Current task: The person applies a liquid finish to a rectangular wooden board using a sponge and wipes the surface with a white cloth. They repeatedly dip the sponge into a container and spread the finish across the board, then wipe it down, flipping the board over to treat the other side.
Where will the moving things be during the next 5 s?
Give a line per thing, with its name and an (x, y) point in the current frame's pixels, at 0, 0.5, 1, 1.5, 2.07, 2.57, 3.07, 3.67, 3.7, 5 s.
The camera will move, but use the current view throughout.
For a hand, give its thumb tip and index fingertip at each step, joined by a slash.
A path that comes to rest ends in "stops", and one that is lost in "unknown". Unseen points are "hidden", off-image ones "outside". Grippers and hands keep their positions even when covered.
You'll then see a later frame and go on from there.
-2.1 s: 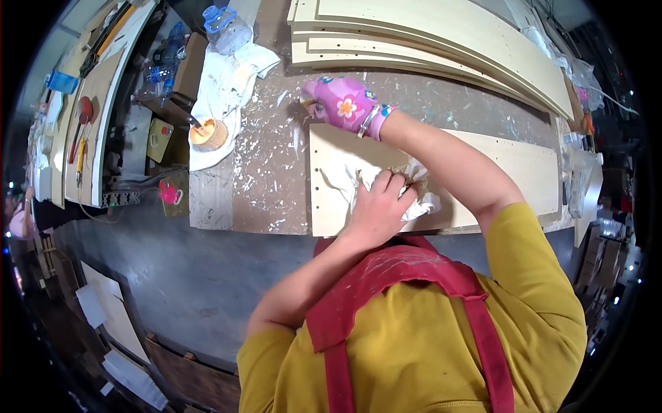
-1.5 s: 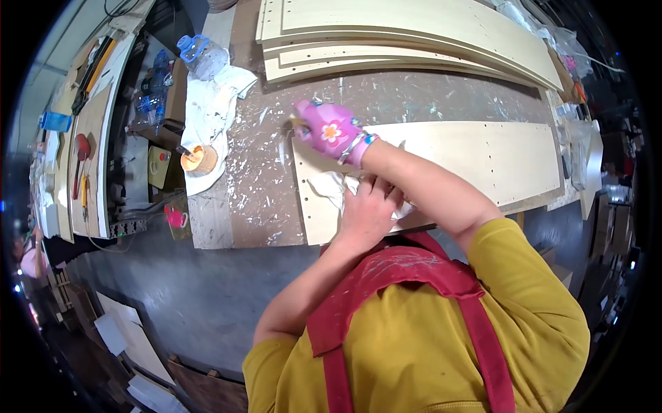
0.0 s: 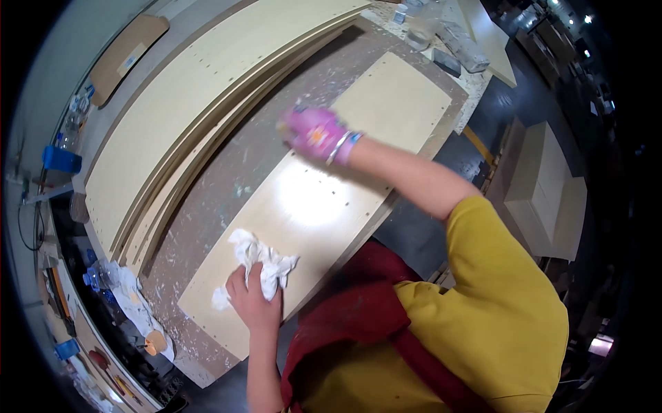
crumpled white cloth: (261, 262) (278, 207) (275, 206) (279, 199) (378, 65) (237, 207) (198, 270) (258, 268) (276, 251) (452, 68)
yellow sponge: (283, 128) (363, 57) (372, 50) (405, 39) (424, 84) (427, 79) (431, 70) (417, 72) (416, 74) (498, 84)
left hand: (276, 284)/(260, 265) (295, 225)/(280, 205) (291, 226)/(275, 207) (296, 219)/(278, 198) (390, 81)/(385, 61) (262, 217)/(236, 208) (221, 284)/(206, 283) (282, 277)/(255, 272) (300, 261)/(273, 250) (463, 91)/(468, 70)
right hand: (286, 134)/(290, 129) (363, 55)/(366, 61) (374, 51)/(372, 52) (408, 36)/(406, 36) (437, 81)/(423, 77) (439, 79)/(426, 74) (439, 70)/(430, 65) (424, 68)/(417, 67) (423, 69)/(416, 67) (507, 86)/(497, 79)

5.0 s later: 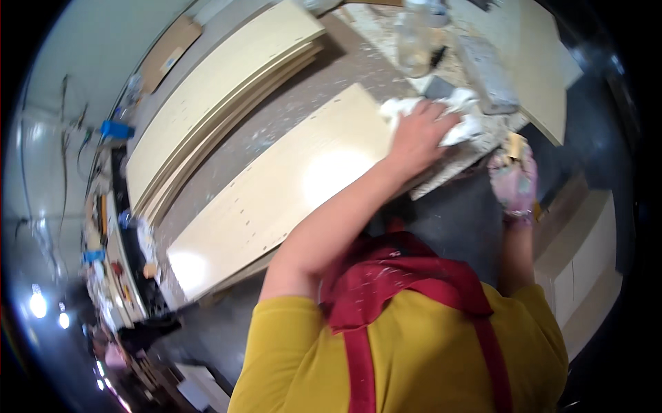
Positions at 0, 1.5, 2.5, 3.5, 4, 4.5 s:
crumpled white cloth: (440, 112) (360, 66) stops
yellow sponge: (514, 147) (362, 167) (480, 136) (373, 189) (375, 206) (363, 191)
wooden board with drilled holes: (284, 186) (284, 186) (234, 205) (168, 91) (173, 67) (200, 83)
left hand: (444, 146)/(457, 120) (325, 182)/(305, 147) (221, 225)/(211, 225) (102, 119)/(92, 128) (134, 79)/(120, 83) (172, 135)/(164, 117)
right hand: (528, 152)/(517, 138) (361, 158)/(353, 156) (493, 131)/(466, 107) (388, 187)/(378, 167) (390, 201)/(388, 185) (374, 187)/(372, 167)

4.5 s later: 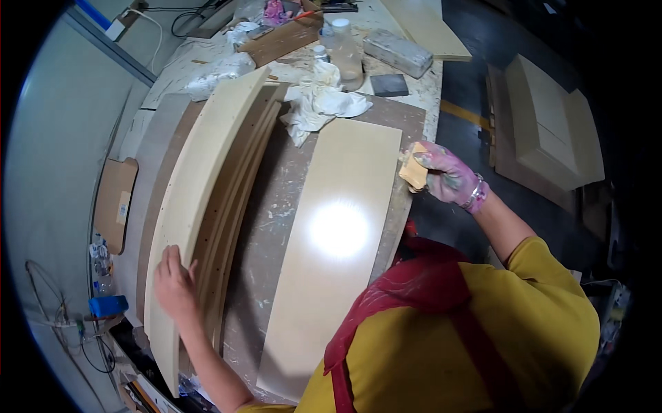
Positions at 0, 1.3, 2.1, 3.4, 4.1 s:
crumpled white cloth: (319, 104) (260, 221) (397, 169) (335, 243) (335, 244)
yellow sponge: (415, 168) (429, 122) (441, 102) (328, 111) (355, 118)
left hand: (191, 263)/(173, 247) (252, 241)/(230, 237) (395, 171)/(378, 174) (319, 247)/(306, 246) (314, 249)/(301, 243)
right hand: (422, 156)/(405, 150) (441, 112)/(421, 111) (444, 90)/(430, 93) (328, 112)/(322, 103) (356, 116)/(349, 112)

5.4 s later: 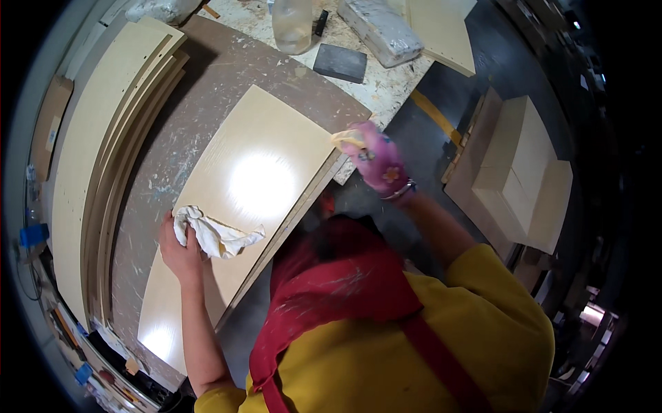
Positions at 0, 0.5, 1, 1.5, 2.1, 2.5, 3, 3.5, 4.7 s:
crumpled white cloth: (213, 233) (179, 249) (168, 246) (159, 299) (157, 296) (158, 314) (154, 347) (146, 358) (137, 396)
yellow sponge: (348, 140) (322, 171) (310, 188) (316, 180) (300, 206) (248, 286) (209, 340) (210, 344) (173, 315)
plain wooden board: (236, 206) (235, 213) (228, 228) (223, 234) (218, 232) (204, 261) (202, 277) (187, 296) (166, 320)
left hand: (186, 227)/(172, 213) (183, 256)/(171, 241) (168, 239)/(165, 225) (164, 297)/(157, 289) (163, 290)/(155, 279) (165, 289)/(158, 281) (167, 286)/(159, 275) (155, 325)/(147, 312) (185, 334)/(159, 322)
right hand: (349, 142)/(355, 128) (319, 176)/(326, 157) (303, 199)/(310, 181) (308, 184)/(320, 162) (295, 209)/(303, 192) (244, 290)/(242, 281) (211, 345)/(210, 339) (212, 345)/(206, 339) (169, 313)/(163, 306)

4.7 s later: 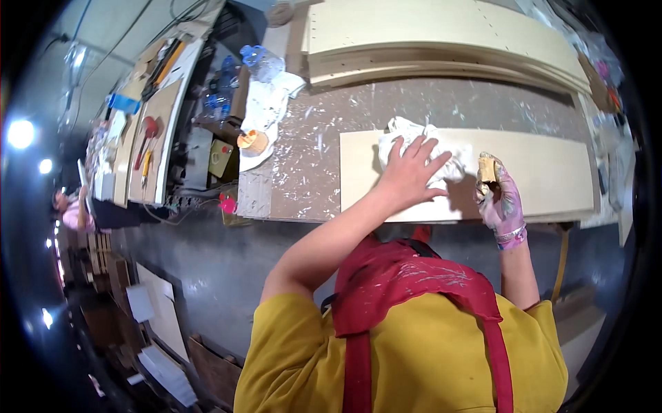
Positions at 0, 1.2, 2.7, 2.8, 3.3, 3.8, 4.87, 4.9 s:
crumpled white cloth: (422, 150) (259, 142) (259, 142) (259, 142) (259, 142) (259, 142) (448, 173) (447, 173)
yellow sponge: (487, 170) (284, 118) (255, 121) (257, 120) (258, 119) (271, 101) (325, 214) (326, 216)
plain wooden board: (476, 176) (476, 176) (476, 176) (476, 176) (476, 176) (476, 176) (468, 188) (469, 188)
left hand: (442, 192)/(447, 156) (235, 130)/(233, 131) (230, 135)/(227, 137) (227, 134)/(225, 136) (224, 131)/(222, 133) (231, 131)/(226, 125) (447, 178)/(443, 160) (448, 178)/(444, 158)
right hand: (498, 167)/(486, 157) (276, 117)/(286, 109) (251, 119)/(257, 114) (254, 117)/(259, 114) (258, 111)/(258, 113) (274, 92)/(270, 95) (331, 213)/(312, 213) (333, 216)/(314, 217)

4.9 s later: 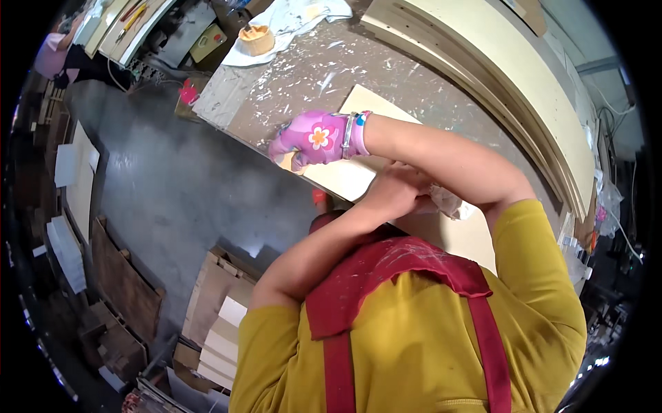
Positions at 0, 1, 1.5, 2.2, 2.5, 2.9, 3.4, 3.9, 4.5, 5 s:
crumpled white cloth: (449, 200) (440, 170) (402, 174) (438, 190) (486, 214) (480, 215) (457, 202) (534, 262) (401, 75) (407, 106)
yellow sponge: (290, 161) (340, 80) (360, 73) (462, 139) (473, 142) (529, 210) (552, 249) (527, 265) (528, 259) (530, 257)
plain wooden board: (437, 214) (426, 203) (434, 207) stops
left hand: (434, 198)/(442, 178) (420, 201)/(429, 181) (365, 197)/(384, 176) (362, 189)/(378, 173) (388, 181)/(396, 168) (382, 170)/(387, 155) (376, 158)/(373, 143) (488, 246)/(502, 242) (323, 73)/(309, 65) (331, 102)/(315, 96)
right hand: (297, 165)/(275, 156) (346, 87)/(329, 75) (357, 80)/(365, 66) (459, 145)/(463, 143) (471, 151)/(475, 148) (526, 216)/(529, 214) (553, 248)/(552, 249) (526, 269)/(532, 264) (533, 263)/(535, 261) (534, 261)/(536, 258)

